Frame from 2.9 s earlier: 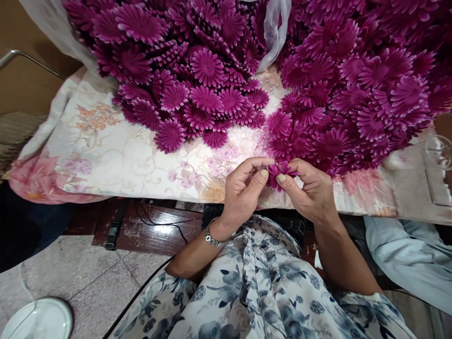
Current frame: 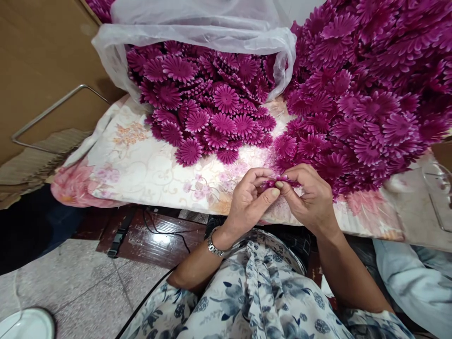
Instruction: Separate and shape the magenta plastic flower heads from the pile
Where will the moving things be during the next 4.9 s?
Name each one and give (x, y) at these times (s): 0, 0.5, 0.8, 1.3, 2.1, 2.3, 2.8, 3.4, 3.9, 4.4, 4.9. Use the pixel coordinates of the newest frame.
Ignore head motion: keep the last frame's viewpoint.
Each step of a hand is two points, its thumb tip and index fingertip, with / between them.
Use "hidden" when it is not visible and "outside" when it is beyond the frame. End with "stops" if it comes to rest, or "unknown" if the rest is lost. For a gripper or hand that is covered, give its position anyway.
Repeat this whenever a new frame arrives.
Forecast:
magenta plastic flower head: (276, 185) (276, 187) (277, 189) (265, 183) (279, 180) (278, 183) (281, 178) (269, 187) (256, 177) (257, 181) (253, 185)
magenta plastic flower head: hidden hidden hidden hidden hidden hidden hidden (275, 197) (277, 187) stops
left hand: (280, 187)/(275, 177) (279, 187)/(274, 188) (277, 185)/(272, 185) (262, 176)/(254, 176) (274, 179)/(269, 175) (277, 182)/(273, 179) (280, 184)/(276, 183) (276, 180)/(264, 180) (268, 176)/(261, 177) (262, 173)/(258, 182) (253, 164)/(250, 189)
right hand: (280, 182)/(281, 185) (281, 183)/(289, 197) (273, 188)/(287, 198) (274, 191)/(288, 198) (273, 183)/(277, 180) (279, 183)/(279, 183) (283, 178)/(289, 192) (276, 189)/(277, 190) (280, 183)/(279, 186) (278, 184)/(279, 187) (285, 181)/(284, 188)

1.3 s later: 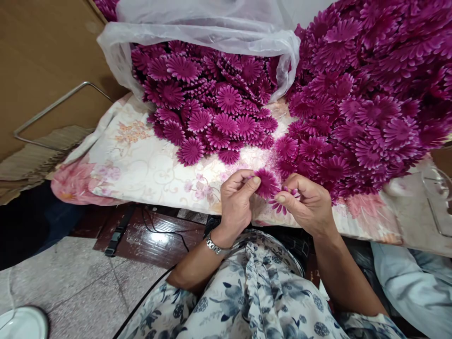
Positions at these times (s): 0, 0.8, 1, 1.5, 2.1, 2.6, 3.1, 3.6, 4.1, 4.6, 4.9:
magenta plastic flower head: (266, 185) (280, 182) (279, 185) (282, 180) (270, 189) (257, 179) (258, 183) (255, 186) (254, 183) (267, 183) (269, 187)
magenta plastic flower head: hidden hidden hidden hidden (276, 198) (278, 189) (279, 189) (281, 189) (291, 172) hidden hidden
left hand: (263, 177)/(256, 177) (275, 181)/(270, 177) (278, 184)/(274, 180) (281, 186)/(277, 185) (278, 182)/(266, 182) (270, 178)/(262, 179) (264, 175)/(259, 184) (255, 165)/(252, 191) (255, 166)/(253, 184) (271, 172)/(263, 187) (279, 179)/(267, 190)
right hand: (275, 193)/(289, 200) (275, 185)/(278, 182) (280, 185)/(280, 185) (284, 180)/(290, 194) (277, 190)/(278, 192) (281, 185)/(280, 188) (279, 186)/(280, 189) (286, 183)/(285, 190) (298, 168)/(295, 171) (289, 175)/(291, 166) (276, 189)/(276, 190)

